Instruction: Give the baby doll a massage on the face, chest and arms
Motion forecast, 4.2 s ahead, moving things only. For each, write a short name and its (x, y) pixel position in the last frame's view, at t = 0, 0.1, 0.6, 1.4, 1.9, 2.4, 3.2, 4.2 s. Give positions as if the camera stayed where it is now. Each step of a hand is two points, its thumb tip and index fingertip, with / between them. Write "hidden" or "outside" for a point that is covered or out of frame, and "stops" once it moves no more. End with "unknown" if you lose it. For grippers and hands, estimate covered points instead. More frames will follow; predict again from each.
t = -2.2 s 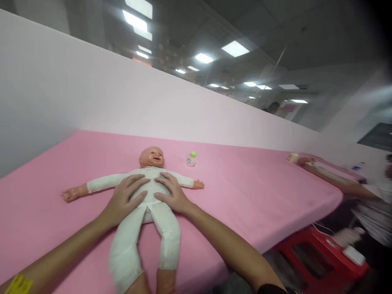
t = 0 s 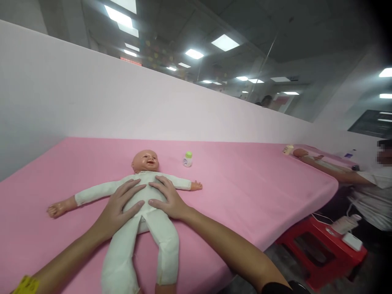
left hand: (142, 202)/(145, 186) (142, 203)/(145, 186) (141, 201)/(145, 186) (140, 203)/(143, 186) (144, 211)/(145, 189) (144, 210)/(143, 189) (141, 206)/(140, 185) (137, 202)/(144, 193)

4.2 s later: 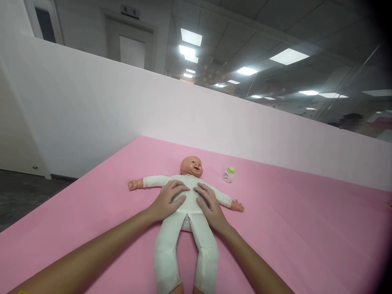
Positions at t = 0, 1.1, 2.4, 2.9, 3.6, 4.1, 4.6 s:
left hand: (185, 196)/(190, 190) (189, 203)/(192, 186) (188, 198)/(192, 186) (188, 199)/(192, 192) (191, 205)/(194, 186) (190, 200)/(194, 186) (188, 199)/(191, 183)

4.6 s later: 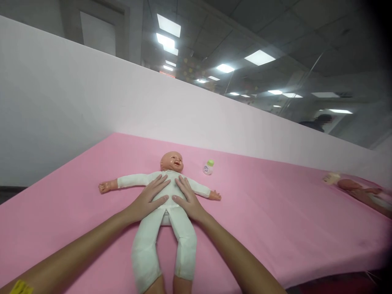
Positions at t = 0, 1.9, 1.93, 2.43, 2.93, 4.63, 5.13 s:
left hand: (168, 197)/(170, 180) (147, 177)/(141, 169) (147, 177)/(141, 169) (151, 179)/(145, 167) (147, 173)/(150, 165) unknown
right hand: (173, 198)/(176, 179) (195, 187)/(195, 190) (195, 187)/(196, 190) (197, 181)/(195, 183) (201, 176)/(206, 176) (195, 176)/(195, 170) (189, 179)/(191, 172)

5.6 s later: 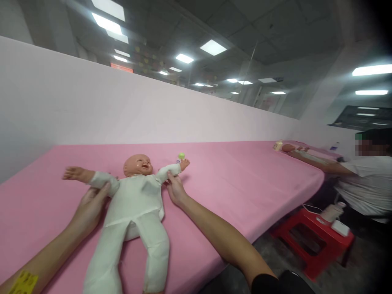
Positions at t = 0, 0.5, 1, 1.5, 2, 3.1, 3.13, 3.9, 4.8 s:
baby doll in white outfit: (135, 205) (135, 209) (136, 213) (137, 215) (141, 216) (136, 215) stops
left hand: (111, 183)/(113, 180) (107, 186)/(103, 183) (114, 192)/(119, 185) (122, 200)/(126, 187) (126, 204)/(127, 191) (121, 199)/(126, 186) (121, 199)/(126, 186) (117, 199)/(123, 186) (116, 198)/(124, 188)
right hand: (167, 171)/(165, 170) (158, 180)/(160, 169) (157, 195)/(146, 189) (155, 197)/(148, 187) (158, 203)/(154, 192) (156, 195)/(149, 191) stops

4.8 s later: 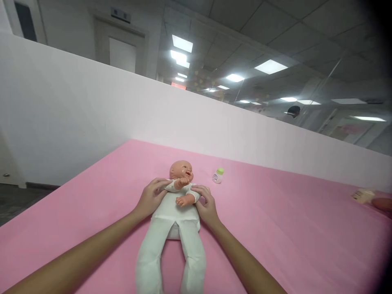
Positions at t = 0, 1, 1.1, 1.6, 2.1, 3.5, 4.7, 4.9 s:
left hand: (168, 189)/(173, 183) (167, 185)/(168, 175) (166, 184)/(164, 172) (168, 187)/(172, 180) (169, 188)/(174, 180) (169, 182)/(165, 174) (166, 182)/(165, 175) (168, 187)/(171, 179)
right hand: (196, 199)/(191, 191) (200, 190)/(200, 182) (202, 189)/(203, 181) (197, 198)/(190, 190) (196, 198)/(190, 190) (198, 189)/(199, 180) (200, 192)/(200, 184) (196, 200)/(189, 190)

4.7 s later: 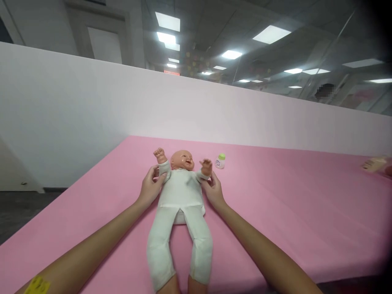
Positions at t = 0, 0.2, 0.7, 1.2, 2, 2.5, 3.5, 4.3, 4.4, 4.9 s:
left hand: (166, 173)/(165, 167) (169, 177)/(171, 170) (158, 169)/(154, 165) (164, 179)/(173, 171) (165, 180)/(174, 169) (159, 170)/(154, 166) (161, 172)/(160, 166) (157, 169)/(154, 168) (158, 170)/(156, 167) (164, 174)/(165, 167)
right hand: (201, 179)/(200, 171) (198, 187)/(190, 178) (207, 174)/(209, 168) (197, 185)/(193, 178) (198, 187)/(191, 180) (207, 174)/(208, 170) (204, 177)/(205, 172) (208, 173)/(209, 170) (207, 174)/(208, 169) (202, 179)/(202, 172)

